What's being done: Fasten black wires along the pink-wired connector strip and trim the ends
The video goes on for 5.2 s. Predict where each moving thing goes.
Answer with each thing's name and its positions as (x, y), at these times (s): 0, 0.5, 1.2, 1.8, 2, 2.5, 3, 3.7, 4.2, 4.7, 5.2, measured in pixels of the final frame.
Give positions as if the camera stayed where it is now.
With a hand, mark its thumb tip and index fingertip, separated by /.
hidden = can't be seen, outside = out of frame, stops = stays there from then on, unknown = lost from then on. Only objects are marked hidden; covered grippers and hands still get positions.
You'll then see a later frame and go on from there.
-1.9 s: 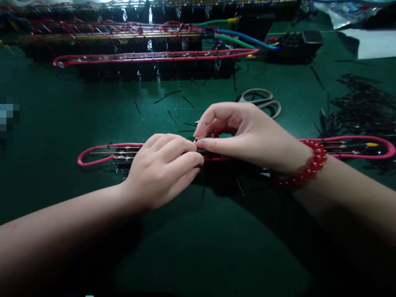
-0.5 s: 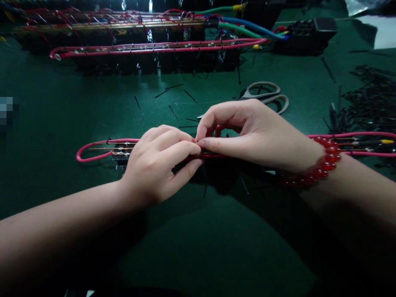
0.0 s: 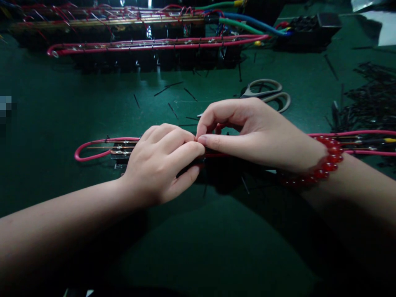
left hand: (196, 160)/(197, 154) (196, 162)/(199, 156) (198, 163)/(202, 156) (196, 164)/(201, 157) (195, 163)/(201, 157) (199, 157)/(197, 157) (197, 154)/(195, 155) (193, 151)/(193, 153) (196, 152)/(194, 153) stops
right hand: (200, 139)/(201, 143) (198, 137)/(202, 142) (199, 136)/(201, 139) (200, 135)/(200, 139) (199, 136)/(201, 140) (199, 140)/(197, 140) (200, 145)/(198, 148) (199, 148)/(198, 149) (196, 146)/(199, 142) (200, 146)/(199, 143) (203, 146)/(219, 141)

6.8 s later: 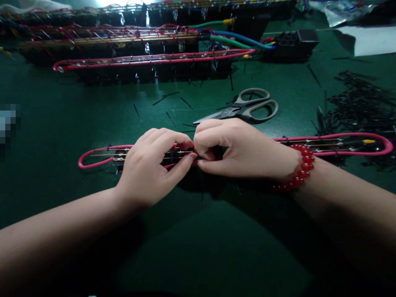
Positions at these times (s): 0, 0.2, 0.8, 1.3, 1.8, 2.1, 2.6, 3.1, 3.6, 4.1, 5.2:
left hand: (190, 152)/(189, 149) (190, 153)/(192, 148) (189, 154)/(186, 159) (189, 163)/(189, 166) (193, 175)/(197, 177) (197, 180)/(199, 179) (198, 185)/(202, 183) (200, 179)/(198, 182) (196, 180)/(198, 184) (194, 176)/(200, 179) (205, 177)/(202, 178)
right hand: (200, 155)/(215, 161) (201, 156)/(216, 162) (196, 158)/(213, 162) (201, 158)/(206, 162) (199, 161)/(201, 164) (207, 160)/(201, 165) (204, 163)/(198, 168) (203, 160)/(202, 168) (205, 161)/(201, 166) (201, 161)/(200, 165) (382, 99)/(380, 84)

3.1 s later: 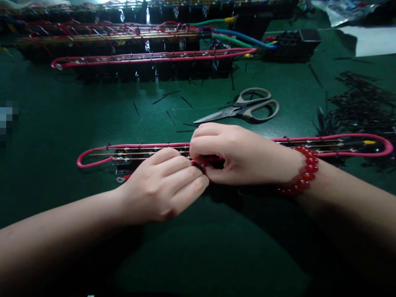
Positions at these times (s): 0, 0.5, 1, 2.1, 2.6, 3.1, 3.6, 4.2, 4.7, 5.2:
grey-handled scissors: (239, 110) (239, 110) (239, 110) (239, 110) (239, 110) (239, 110) (239, 110) (290, 86) outside outside
left hand: (200, 179)/(198, 182) (196, 180)/(198, 184) (194, 176)/(200, 179) (205, 177)/(202, 177) (203, 161)/(198, 137) (204, 164)/(193, 139) (204, 159)/(189, 145) (202, 155)/(189, 142) (199, 154)/(187, 141) (199, 154)/(185, 143)
right hand: (204, 160)/(202, 168) (205, 161)/(202, 166) (201, 161)/(200, 165) (383, 100)/(381, 85) (382, 151)/outside (311, 182)/(342, 159) (272, 98)/(278, 90) (294, 97)/(306, 80) outside (392, 168)/outside

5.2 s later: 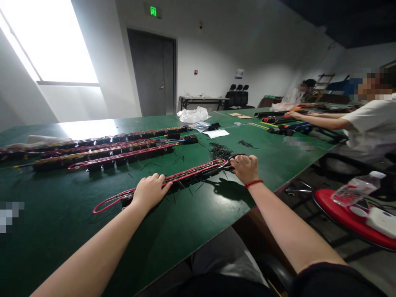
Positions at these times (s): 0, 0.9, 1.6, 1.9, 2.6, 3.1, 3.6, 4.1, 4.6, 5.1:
grey-handled scissors: (229, 165) (228, 163) (226, 166) (220, 172) (220, 170) (224, 164) (220, 170) (213, 170) (214, 173) (205, 176)
right hand: (230, 164)/(232, 160) (234, 161)/(234, 160) (228, 165)/(232, 164) (222, 172)/(229, 169) (223, 171)/(231, 168) (227, 170)/(232, 170) (222, 174)/(236, 176) (215, 176)/(228, 176) (216, 182)/(229, 179) (205, 178)/(221, 184)

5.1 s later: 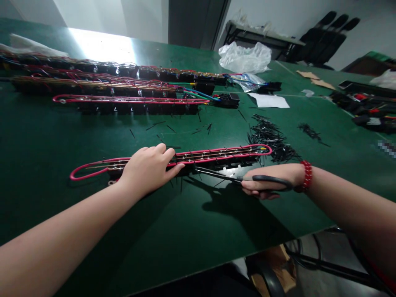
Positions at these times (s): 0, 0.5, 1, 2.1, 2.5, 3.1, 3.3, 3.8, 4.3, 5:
grey-handled scissors: (241, 181) (229, 172) (228, 174) (230, 175) (233, 184) (221, 179) (221, 180) (216, 183) (245, 167) (206, 134)
left hand: (181, 163)/(169, 157) (177, 159)/(170, 157) (178, 160)/(171, 159) (176, 156)/(170, 159) (176, 156)/(170, 158) (176, 155)/(170, 158) (175, 156)/(170, 158) (186, 175)/(172, 155) (186, 169)/(173, 156) (185, 167)/(173, 159)
right hand: (240, 183)/(258, 193) (230, 178)/(245, 187) (233, 175)/(246, 189) (226, 183)/(244, 194) (227, 195)/(253, 196) (210, 192)/(237, 190) (209, 193)/(236, 190) (207, 191)/(227, 195) (242, 178)/(246, 177) (206, 136)/(206, 136)

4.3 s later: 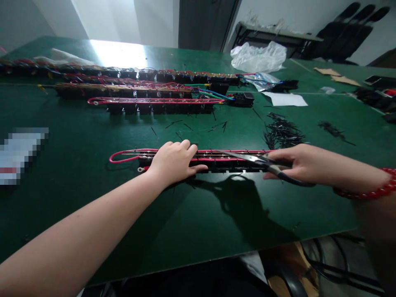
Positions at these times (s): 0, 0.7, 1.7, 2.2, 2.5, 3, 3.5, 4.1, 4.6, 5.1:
grey-handled scissors: (265, 163) (223, 133) (229, 132) stops
right hand: (263, 174)/(266, 174) (224, 134)/(223, 134) (243, 125)/(241, 128) (274, 135)/(275, 129) (284, 130)/(282, 130) (275, 129)/(281, 122) (280, 124)/(283, 133) (297, 115)/(289, 129) (308, 113)/(299, 126) (297, 116)/(292, 130)

